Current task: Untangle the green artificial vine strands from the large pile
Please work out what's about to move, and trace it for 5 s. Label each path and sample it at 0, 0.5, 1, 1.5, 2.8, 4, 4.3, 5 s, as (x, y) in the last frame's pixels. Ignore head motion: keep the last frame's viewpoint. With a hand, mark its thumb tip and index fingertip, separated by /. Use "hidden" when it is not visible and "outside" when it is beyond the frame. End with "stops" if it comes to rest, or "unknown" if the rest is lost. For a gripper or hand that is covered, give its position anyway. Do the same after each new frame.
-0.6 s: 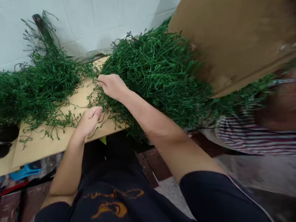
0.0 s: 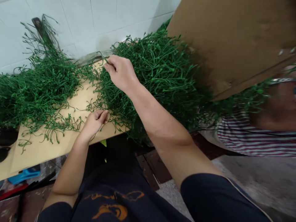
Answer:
green artificial vine sprig: (104, 86) (105, 95) (105, 95) (129, 137) hidden hidden hidden hidden
left hand: (107, 110)/(104, 121) (102, 109)/(102, 108) (107, 105)/(107, 112) (111, 127)/(111, 136) (93, 101)/(96, 107) unknown
right hand: (102, 64)/(111, 72) (108, 82)/(116, 87) (106, 84)/(112, 90) (114, 57)/(116, 69) (111, 55)/(112, 68) (100, 120)/(99, 116) (85, 126)/(81, 124) (79, 94)/(83, 97)

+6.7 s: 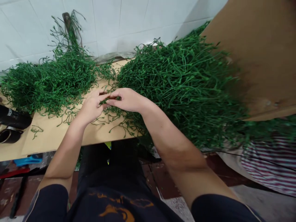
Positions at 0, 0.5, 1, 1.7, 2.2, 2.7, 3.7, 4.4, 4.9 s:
bunch of green artificial vine strands: (106, 100) (105, 99) (105, 99) (109, 97) (104, 94) (119, 90) (111, 91) (111, 89) (116, 91)
left hand: (109, 104)/(111, 95) (106, 105)/(105, 110) (110, 111)/(108, 114) (108, 105)/(107, 112) (101, 105)/(103, 112) (107, 112)/(105, 123) (113, 102)/(113, 110) (116, 102)/(118, 101) (120, 108)/(119, 121)
right hand: (108, 103)/(112, 106) (106, 93)/(110, 98) unknown

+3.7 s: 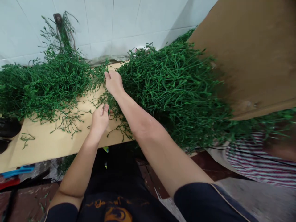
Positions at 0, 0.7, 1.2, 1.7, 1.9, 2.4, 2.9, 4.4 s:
bunch of green artificial vine strands: (107, 94) (107, 92) (112, 94) (108, 87) (104, 88) (133, 89) (106, 92) (103, 101)
left hand: (109, 106)/(110, 114) (113, 106)/(115, 105) (117, 112)/(117, 125) (111, 107)/(107, 102) (103, 99)/(108, 102) (135, 126)/(128, 135) (109, 108)/(107, 107) (104, 117)/(105, 112)
right hand: (106, 71)/(106, 80) (101, 65)/(102, 80) (116, 65)/(114, 74) (106, 56)/(106, 73) (100, 71)/(105, 83) (127, 52)/(124, 65) unknown

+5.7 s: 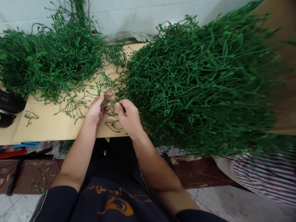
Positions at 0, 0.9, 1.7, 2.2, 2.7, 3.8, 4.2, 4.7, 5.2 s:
bunch of green artificial vine strands: (105, 93) (106, 94) (107, 94) (104, 93) (110, 99) (104, 85) (112, 88) (111, 88) (109, 83)
left hand: (103, 92)/(111, 95) (101, 93)/(112, 94) (105, 94)/(114, 93) (103, 95)/(107, 98) (112, 99)/(115, 101) (101, 88)/(101, 96) (113, 92)/(110, 101) (106, 93)/(105, 100) (104, 87)/(106, 97)
right hand: (117, 103)/(117, 110) (118, 106)/(117, 104) (112, 106)/(114, 110) (105, 112)/(110, 118) (115, 104)/(116, 109) (111, 118)/(112, 125) (117, 104)/(120, 102) (109, 107)/(108, 112) (130, 100)/(130, 108)

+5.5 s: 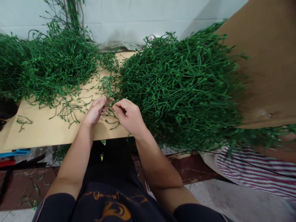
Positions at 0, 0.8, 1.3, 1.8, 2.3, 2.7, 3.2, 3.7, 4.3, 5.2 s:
bunch of green artificial vine strands: (108, 93) (84, 88) (105, 91) (111, 91) (110, 89) (104, 91) (105, 87) (96, 84) (115, 92) (107, 96)
left hand: (107, 96)/(109, 102) (92, 94)/(91, 97) (113, 103)/(109, 105) (109, 98)/(109, 107) (111, 96)/(110, 102) (104, 94)/(103, 94) (110, 93)/(107, 95) (99, 90)/(98, 94) (127, 106)/(122, 112) (110, 113)/(108, 115)
right hand: (114, 107)/(113, 112) (102, 125)/(106, 133) (168, 78)/(176, 68) (112, 97)/(113, 100) (114, 96)/(112, 99) (111, 105)/(105, 106) (116, 99)/(116, 90) (101, 122)/(95, 125) (125, 88)/(121, 97) (103, 92)/(105, 85)

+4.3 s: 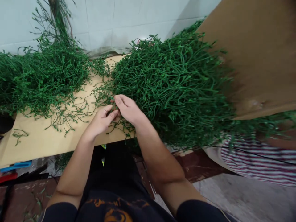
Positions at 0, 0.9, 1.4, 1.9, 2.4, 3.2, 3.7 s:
bunch of green artificial vine strands: (106, 99) (100, 102) (91, 98) (87, 94) (77, 88) (98, 93) (78, 82)
left hand: (119, 111)/(115, 117) (103, 119)/(103, 121) (87, 95)/(92, 105) (85, 91)/(89, 95) (79, 93)/(80, 96) (98, 93)/(98, 96) (82, 89)/(82, 94)
right hand: (114, 94)/(113, 102) (97, 99)/(98, 91) (92, 99)/(92, 100) (87, 109)/(89, 109) (83, 130)/(83, 132) (100, 103)/(98, 105) (97, 121)/(96, 127)

